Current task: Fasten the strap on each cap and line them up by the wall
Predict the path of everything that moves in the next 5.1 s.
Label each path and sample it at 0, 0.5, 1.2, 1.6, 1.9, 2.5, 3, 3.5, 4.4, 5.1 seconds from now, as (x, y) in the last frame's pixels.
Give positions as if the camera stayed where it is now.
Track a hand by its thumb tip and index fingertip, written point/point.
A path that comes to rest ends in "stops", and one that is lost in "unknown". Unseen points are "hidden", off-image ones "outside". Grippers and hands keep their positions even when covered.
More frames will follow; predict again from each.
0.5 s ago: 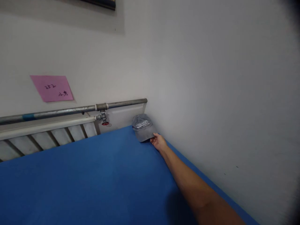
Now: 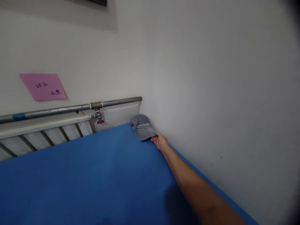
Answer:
right hand: (156, 130)/(154, 131) (146, 164)/(146, 161) (131, 174)/(131, 173) (130, 177)/(129, 175) (129, 176)/(129, 174) outside (98, 216)/(99, 217) outside outside outside

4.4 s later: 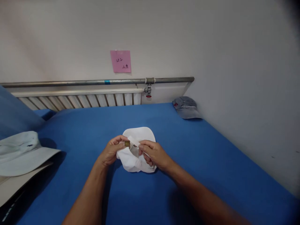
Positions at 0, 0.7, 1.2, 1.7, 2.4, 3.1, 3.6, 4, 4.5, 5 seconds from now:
white CK baseball cap: (138, 149) (142, 148) (143, 150) (143, 150) (143, 154) (141, 155) stops
left hand: (128, 144)/(127, 141) (131, 142)/(130, 141) (135, 149)/(135, 145) (134, 150)/(133, 146) (133, 143)/(136, 147) (135, 154)/(128, 154) (135, 157)/(130, 157) (135, 157)/(130, 157) (135, 151)/(130, 152) (134, 155)/(131, 158)
right hand: (139, 145)/(138, 150) (140, 147)/(141, 150) (139, 149)/(140, 152) (142, 150)/(143, 153) (138, 152)/(141, 155) (137, 154)/(138, 154) (136, 158)/(139, 161) (136, 158)/(140, 162) (136, 153)/(141, 159) (138, 154)/(142, 160)

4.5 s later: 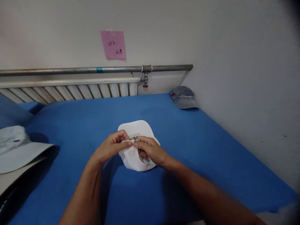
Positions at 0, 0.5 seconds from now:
left hand: (132, 141)/(128, 142) (132, 145)/(129, 149)

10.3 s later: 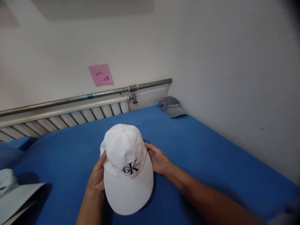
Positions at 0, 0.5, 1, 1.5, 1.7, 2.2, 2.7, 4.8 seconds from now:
white CK baseball cap: (127, 167) (131, 170) (133, 170) (136, 171) (137, 170) (134, 168) (112, 153) (155, 110)
left hand: (110, 153)/(118, 149) (112, 153)/(118, 150) (113, 153)/(120, 151) (118, 152)/(124, 149) (119, 152)/(125, 149) (116, 152)/(121, 148) (98, 152)/(101, 144) (117, 149)/(118, 149)
right hand: (144, 143)/(139, 146) (148, 144)/(141, 143) (152, 136)/(143, 136) (153, 135)/(147, 135) (152, 134)/(145, 135) (149, 136)/(142, 138) (136, 159)/(136, 158) (162, 119)/(161, 118)

